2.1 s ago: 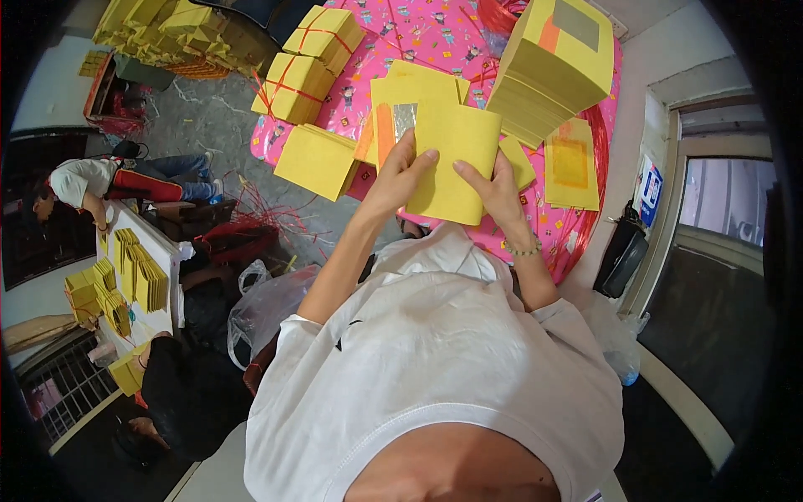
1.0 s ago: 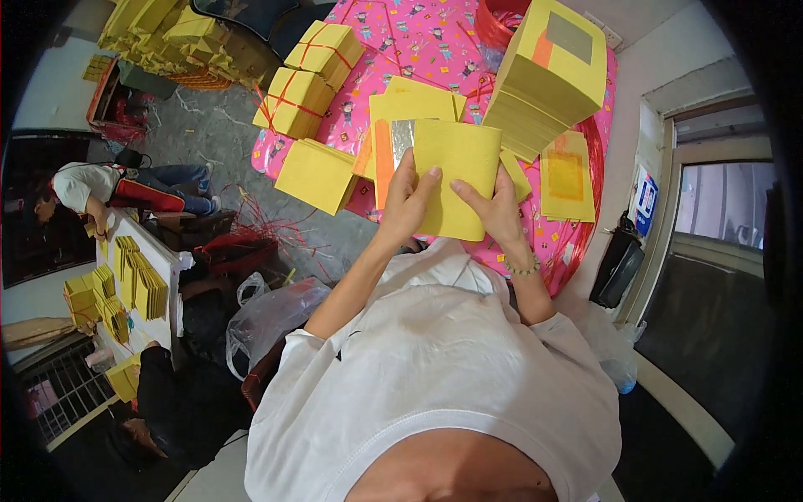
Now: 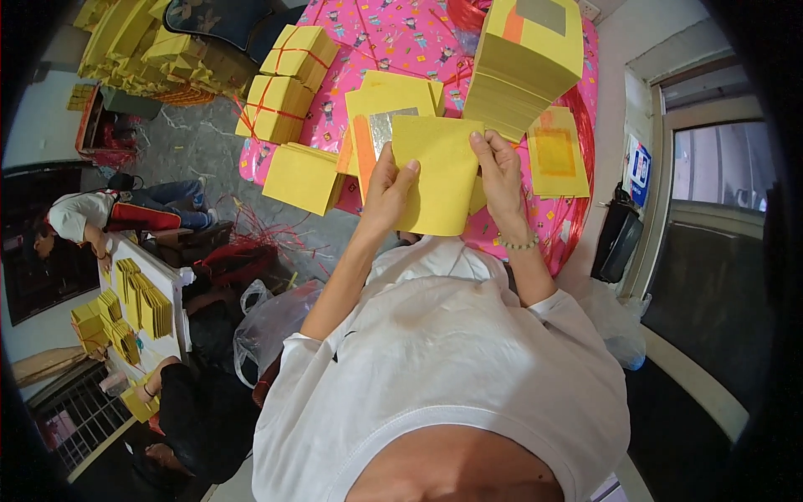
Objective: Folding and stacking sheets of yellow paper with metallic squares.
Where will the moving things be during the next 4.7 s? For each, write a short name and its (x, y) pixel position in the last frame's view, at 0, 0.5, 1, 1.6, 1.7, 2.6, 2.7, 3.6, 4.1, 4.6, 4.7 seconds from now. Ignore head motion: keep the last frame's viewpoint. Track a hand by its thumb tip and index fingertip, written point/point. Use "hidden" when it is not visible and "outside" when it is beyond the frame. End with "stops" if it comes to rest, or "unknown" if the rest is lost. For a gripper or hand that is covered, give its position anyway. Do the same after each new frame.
bunch of yellow foil-square paper: (435, 173) (434, 176) (430, 165) (462, 182) (469, 184) (480, 173) (480, 172) (486, 157) stops
bunch of yellow foil-square paper: (385, 117) (385, 117) (385, 117) (385, 117) (385, 117) (385, 117) (385, 117) (397, 134) stops
left hand: (417, 161)/(416, 140) (411, 165)/(412, 142) (404, 155)/(402, 134) (435, 172)/(439, 156) (442, 171)/(445, 154) (414, 185)/(412, 169) (419, 195)/(417, 173) (413, 187)/(412, 184) stops
right hand: (475, 140)/(463, 136) (454, 181)/(446, 177) (450, 200)/(444, 196) (481, 179)/(472, 174) (482, 189)/(475, 180) (492, 181)/(493, 182) (492, 181)/(498, 183) (458, 180)/(459, 174) (450, 181)/(450, 173) stops

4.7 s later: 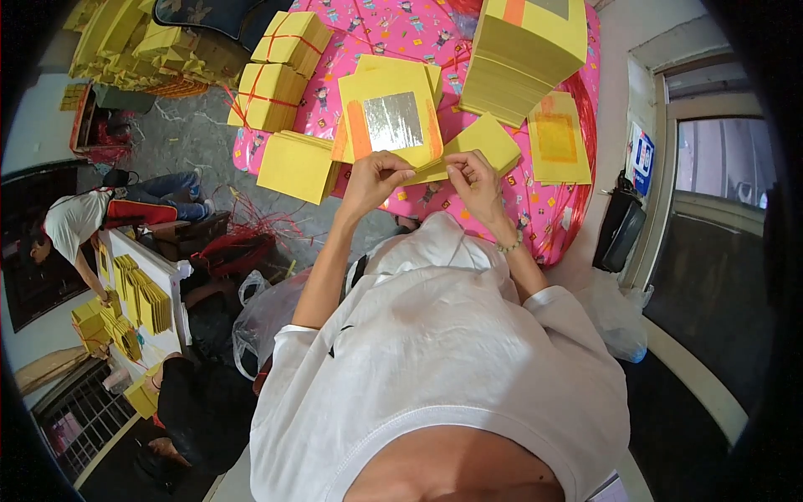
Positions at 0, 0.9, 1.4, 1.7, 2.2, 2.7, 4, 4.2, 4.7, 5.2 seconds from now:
bunch of yellow foil-square paper: (391, 120) (392, 121) (390, 118) (398, 131) (417, 152) (418, 153) (428, 155) (426, 158) (423, 163) (419, 168)
left hand: (410, 175)/(409, 171) (412, 179)/(407, 166) (388, 155)/(384, 144) (380, 148)/(378, 137) (390, 141)/(375, 119) (394, 132)/(404, 125) (420, 153)/(412, 127) (418, 153)/(410, 127) (411, 149)/(406, 127) (402, 153)/(398, 135)
right hand: (452, 169)/(450, 162) (433, 169)/(440, 161) (424, 154)/(430, 133) (409, 160)/(417, 104) (427, 167)/(421, 140) (433, 152)/(428, 134) (450, 157)/(445, 139) (454, 155)/(446, 140) (465, 123)/(451, 126) (444, 160)/(436, 156)

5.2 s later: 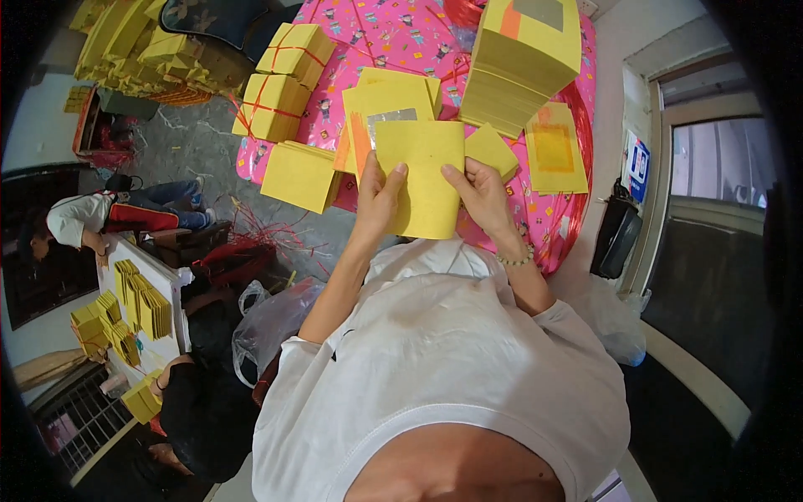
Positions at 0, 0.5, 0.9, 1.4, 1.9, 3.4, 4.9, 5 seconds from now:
bunch of yellow foil-square paper: (419, 177) (412, 179) (418, 178) (415, 168) (436, 183) (476, 170) (482, 154) (482, 154)
bunch of yellow foil-square paper: (385, 118) (385, 118) (385, 118) (385, 118) (385, 118) (385, 118) (398, 133) (397, 133)
left hand: (403, 163)/(399, 145) (398, 168)/(393, 154) (404, 170)/(399, 155) (402, 158)/(398, 148) (422, 167)/(421, 156) (409, 174)/(408, 158) (402, 185)/(401, 181) (403, 185)/(401, 181)
right hand: (444, 170)/(435, 166) (433, 199)/(427, 189) (443, 190)/(437, 188) (444, 203)/(437, 202) (460, 189)/(453, 188) (487, 176)/(494, 182) (450, 184)/(452, 182) (450, 184)/(452, 182)

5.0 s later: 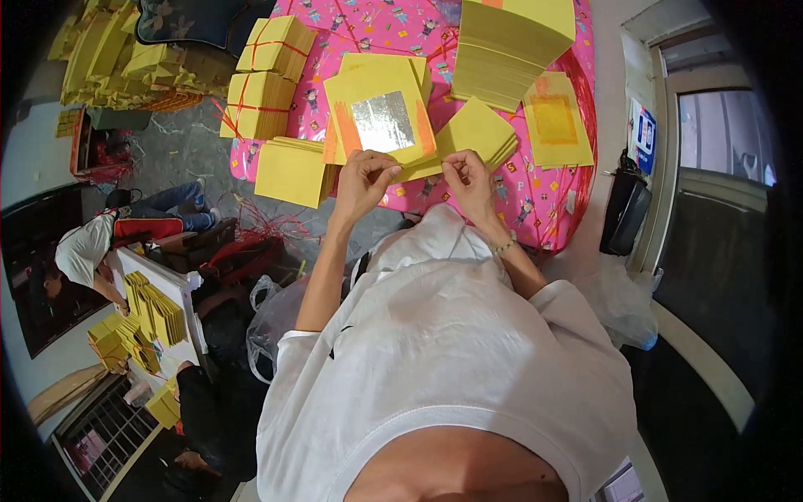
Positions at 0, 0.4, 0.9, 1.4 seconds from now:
bunch of yellow foil-square paper: (380, 122) (380, 126) (377, 125) (363, 121)
right hand: (446, 166)/(448, 164) (446, 168)/(448, 165) (446, 167)/(448, 163) (418, 158)/(417, 141)

